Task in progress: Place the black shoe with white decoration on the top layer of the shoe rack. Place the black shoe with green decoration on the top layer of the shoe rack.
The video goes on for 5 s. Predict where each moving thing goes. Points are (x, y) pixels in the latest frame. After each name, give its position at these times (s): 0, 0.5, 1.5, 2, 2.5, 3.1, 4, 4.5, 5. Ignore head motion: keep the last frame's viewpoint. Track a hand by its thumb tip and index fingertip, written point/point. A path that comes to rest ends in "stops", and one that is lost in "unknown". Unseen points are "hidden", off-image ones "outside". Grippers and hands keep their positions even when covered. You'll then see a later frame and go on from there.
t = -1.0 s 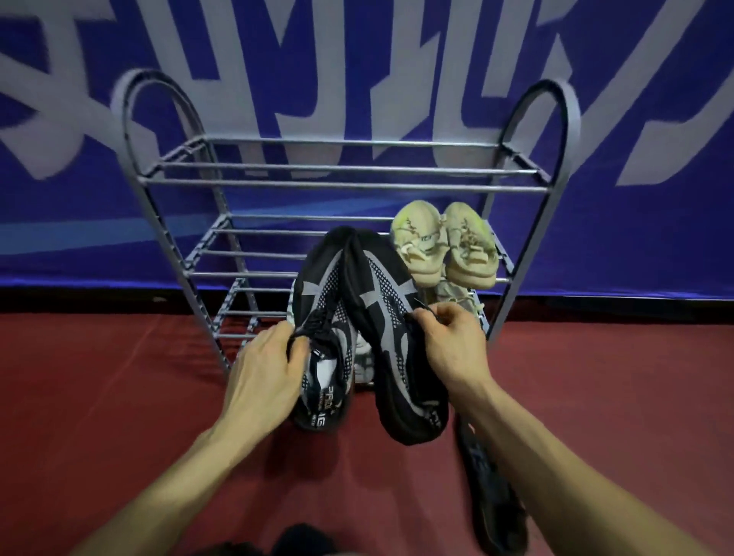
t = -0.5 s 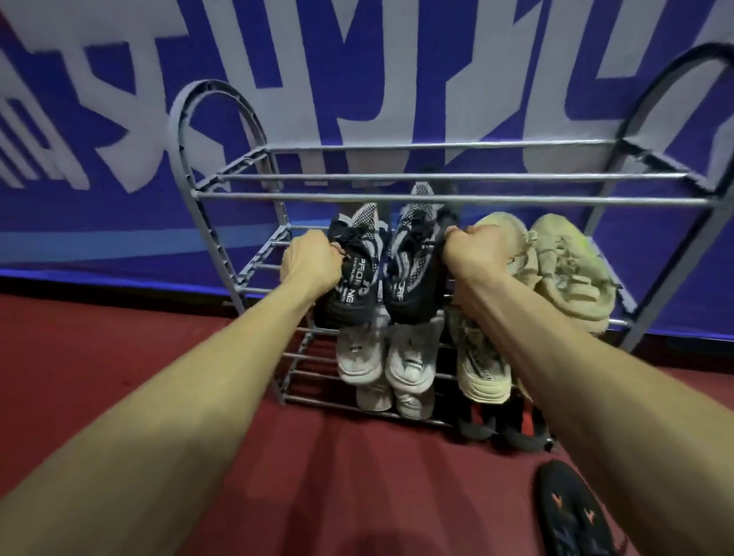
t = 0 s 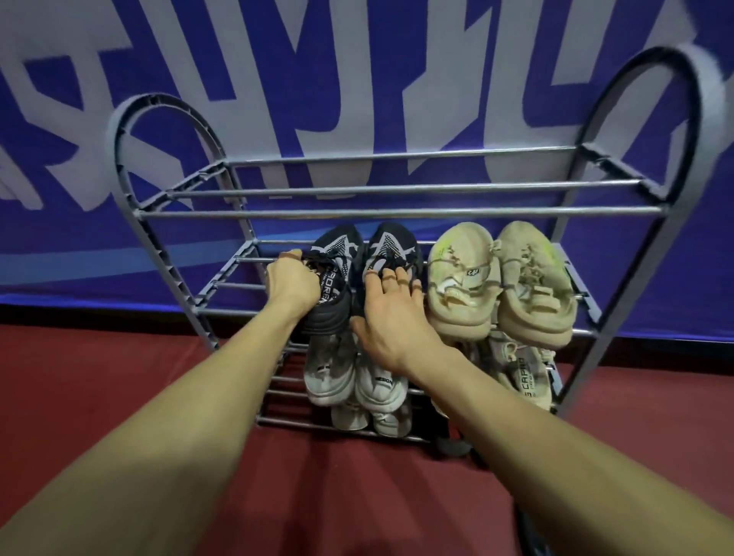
black shoe with white decoration: (330, 279) (322, 295) stops
black shoe with white decoration: (392, 261) (389, 277) stops
black shoe with green decoration: hidden hidden outside outside outside outside outside (109, 476) (174, 299)
black shoe with green decoration: hidden hidden outside outside outside outside outside (207, 521) (290, 366)
left hand: (302, 271)/(302, 258) (291, 343)/(278, 318) outside outside outside outside outside (97, 479)/(69, 540) (155, 292)/(125, 352)
right hand: (355, 315)/(371, 276) (378, 366)/(372, 311) outside outside outside outside outside (288, 469)/(319, 472) (385, 317)/(420, 344)

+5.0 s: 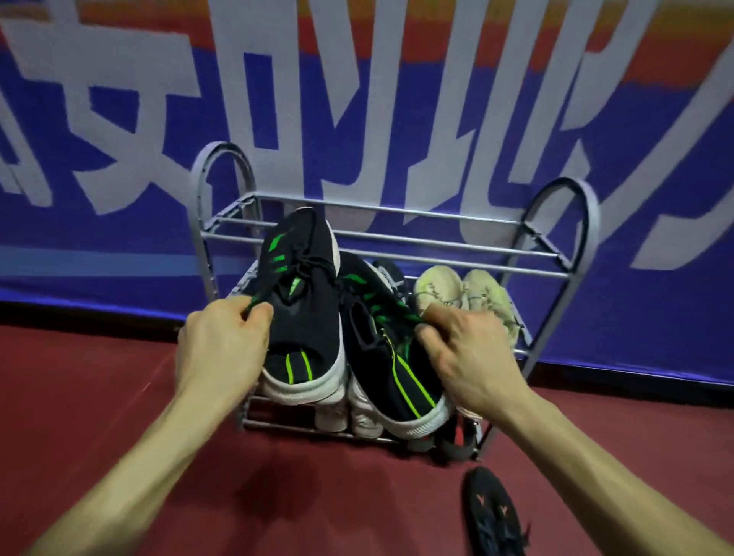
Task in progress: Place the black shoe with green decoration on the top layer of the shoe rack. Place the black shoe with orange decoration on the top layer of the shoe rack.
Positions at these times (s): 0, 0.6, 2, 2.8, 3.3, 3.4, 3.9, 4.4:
black shoe with green decoration: (298, 304) (444, 228) (465, 242) stops
black shoe with green decoration: (387, 344) (515, 251) (527, 244) stops
black shoe with orange decoration: (494, 518) (494, 518) (494, 518) outside outside outside outside (290, 552)
left hand: (262, 298)/(245, 337) (418, 219)/(404, 238) (405, 301)/(415, 307) (352, 540)/(363, 555) outside outside outside outside
right hand: (422, 325)/(441, 342) (570, 250)/(563, 263) (570, 387)/(573, 390) outside outside outside outside outside

